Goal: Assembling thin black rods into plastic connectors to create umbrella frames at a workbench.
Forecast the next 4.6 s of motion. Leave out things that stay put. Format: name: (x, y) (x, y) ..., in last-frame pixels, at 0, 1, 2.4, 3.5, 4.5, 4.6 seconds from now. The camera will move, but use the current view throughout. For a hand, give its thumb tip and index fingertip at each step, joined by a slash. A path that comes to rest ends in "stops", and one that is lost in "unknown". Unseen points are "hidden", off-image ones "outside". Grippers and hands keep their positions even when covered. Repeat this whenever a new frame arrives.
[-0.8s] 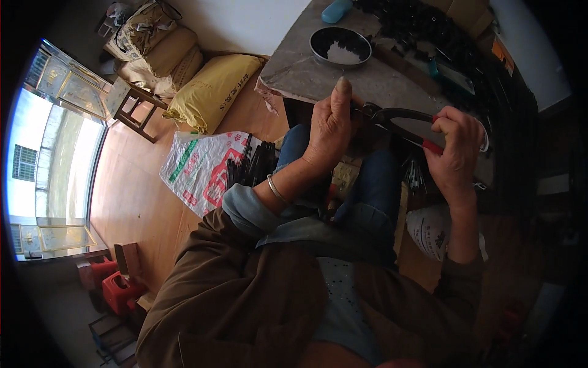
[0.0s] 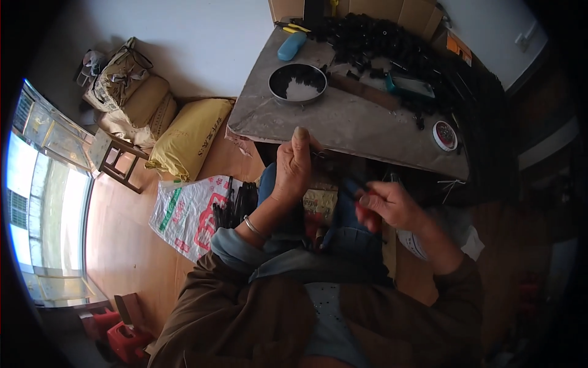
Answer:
black pincers with red handles: (356, 190) (350, 201) (354, 188) (455, 106) (316, 138) (316, 139)
black umbrella rod assembly with connector: (314, 162) (318, 173) (311, 155) (307, 161) (291, 164) (291, 164)
left hand: (300, 129)/(321, 157) (305, 131)/(325, 160) (298, 128)/(319, 153) (294, 127)/(321, 158) (267, 147)/(290, 150) (267, 147)/(289, 151)
right hand: (362, 204)/(360, 199) (362, 220)/(359, 222) (357, 196)/(357, 199) (448, 115)/(449, 118) (297, 147)/(296, 158) (298, 147)/(300, 159)

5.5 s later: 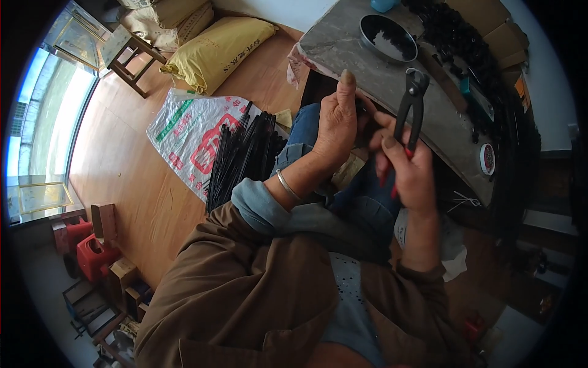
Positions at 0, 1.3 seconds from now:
black pincers with red handles: (410, 124) (412, 171)
black umbrella rod assembly with connector: (361, 114) (382, 127)
left hand: (345, 75)/(368, 109) (380, 84)/(387, 126)
right hand: (385, 140)/(376, 123) (403, 184)/(398, 184)

